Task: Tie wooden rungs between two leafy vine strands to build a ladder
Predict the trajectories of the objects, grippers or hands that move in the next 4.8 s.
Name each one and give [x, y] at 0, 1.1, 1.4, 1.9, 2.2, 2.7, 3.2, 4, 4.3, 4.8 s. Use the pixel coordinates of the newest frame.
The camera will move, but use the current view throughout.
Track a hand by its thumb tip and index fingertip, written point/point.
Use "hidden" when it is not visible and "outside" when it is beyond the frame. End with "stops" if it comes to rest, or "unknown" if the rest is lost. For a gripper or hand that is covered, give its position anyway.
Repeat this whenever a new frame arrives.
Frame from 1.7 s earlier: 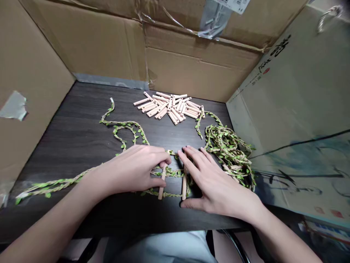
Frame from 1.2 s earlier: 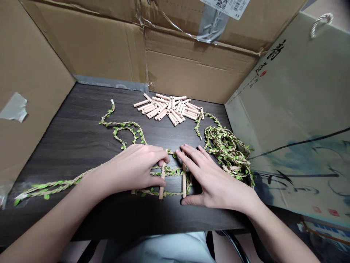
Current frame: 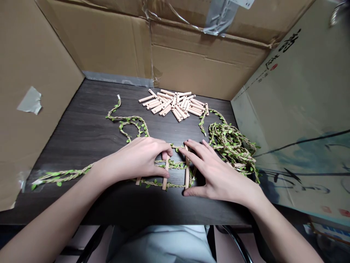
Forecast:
leafy vine ladder with wooden rungs: [166, 167] [164, 155] [162, 146] stops
left hand: [170, 176]/[169, 159] [171, 163]/[165, 147] [169, 152]/[164, 140] [166, 164]/[166, 141] [165, 162]/[168, 142] [166, 158]/[168, 142] [166, 153]/[167, 142] [166, 154]/[168, 142] [167, 151]/[167, 142] [167, 149]/[166, 142]
right hand: [185, 193]/[179, 149] [180, 179]/[178, 133] [177, 170]/[176, 126] [179, 168]/[177, 130] [179, 169]/[177, 130] [180, 169]/[178, 129] [179, 169]/[178, 130] [179, 169]/[178, 129] [179, 169]/[177, 129] [176, 155]/[172, 139]

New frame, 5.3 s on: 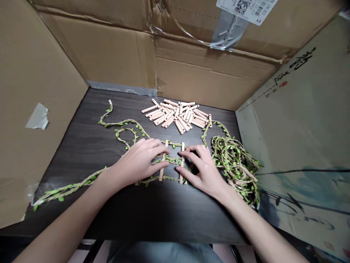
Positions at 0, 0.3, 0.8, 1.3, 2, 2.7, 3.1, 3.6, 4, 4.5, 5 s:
left hand: [169, 163]/[168, 156] [170, 163]/[168, 155] [169, 163]/[168, 155] [165, 148]/[170, 144] [165, 149]/[169, 148] [165, 150]/[169, 148] [161, 144]/[164, 140] [160, 142]/[160, 145] [159, 140]/[159, 145] [166, 145]/[170, 138] [169, 145]/[170, 145]
right hand: [179, 168]/[178, 154] [179, 168]/[178, 153] [179, 169]/[179, 153] [182, 161]/[181, 142] [183, 158]/[178, 149] [182, 158]/[178, 148] [184, 154]/[180, 146] [171, 146]/[172, 146] stops

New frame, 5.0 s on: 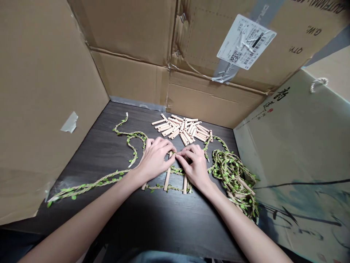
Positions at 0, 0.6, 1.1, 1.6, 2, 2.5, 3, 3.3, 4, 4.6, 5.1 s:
left hand: [175, 155]/[175, 154] [175, 155]/[175, 154] [175, 155]/[177, 155] [176, 156]/[175, 155] [176, 156]/[175, 156] [175, 156]/[176, 155] [176, 157]/[174, 156] [175, 156]/[174, 156] [175, 156]/[174, 156] [171, 152]/[172, 151] [173, 163]/[174, 164]
right hand: [177, 156]/[176, 156] [178, 156]/[177, 158] [177, 156]/[177, 157] [178, 156]/[178, 158] [178, 156]/[178, 159] [177, 156]/[178, 157] [178, 156]/[178, 159] [178, 155]/[178, 159] [178, 156]/[178, 158] [179, 155]/[179, 153] [188, 164]/[185, 159]

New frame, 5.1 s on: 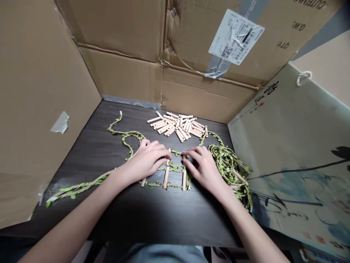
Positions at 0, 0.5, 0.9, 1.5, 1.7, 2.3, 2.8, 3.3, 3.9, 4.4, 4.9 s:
left hand: [169, 159]/[170, 161] [171, 159]/[170, 161] [168, 164]/[169, 164] [172, 174]/[169, 165] [172, 174]/[170, 165] [167, 151]/[167, 151] [167, 150]/[164, 153] [166, 150]/[163, 153] [168, 153]/[166, 152] stops
right hand: [183, 160]/[181, 156] [186, 160]/[184, 156] [184, 166]/[182, 163] [182, 173]/[183, 165] [181, 172]/[184, 166] [176, 154]/[176, 154] stops

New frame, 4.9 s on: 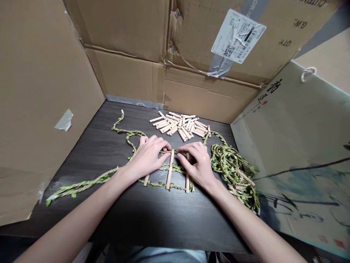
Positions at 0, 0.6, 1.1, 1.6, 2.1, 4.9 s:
left hand: [171, 152]/[170, 152] [168, 155]/[169, 156] [170, 163]/[175, 164] [174, 165]/[175, 164] [175, 165]/[175, 163] [95, 258]/[99, 252]
right hand: [179, 155]/[178, 152] [190, 151]/[187, 146] [188, 153]/[185, 151] [183, 159]/[184, 154] [183, 158]/[185, 155] [215, 215]/[215, 211]

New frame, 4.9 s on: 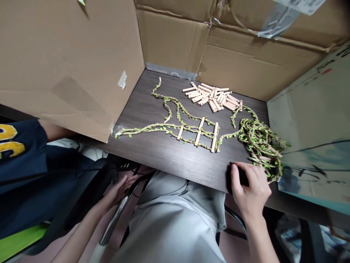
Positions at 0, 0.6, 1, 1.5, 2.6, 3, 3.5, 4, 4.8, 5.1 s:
left hand: [138, 180]/[139, 179] [194, 132]/[201, 130] [201, 124]/[203, 125] [203, 131]/[202, 127] [201, 130]/[203, 126] [202, 129]/[203, 126] [205, 124]/[207, 125] [140, 220]/[149, 215] unknown
right hand: [233, 168]/[233, 166] [213, 134]/[214, 119] [217, 127]/[214, 123] [217, 128]/[215, 123] [217, 130]/[214, 126] [222, 128]/[216, 125] [216, 132]/[214, 128] [214, 132]/[213, 125] [218, 130]/[216, 125] [220, 130]/[216, 123]

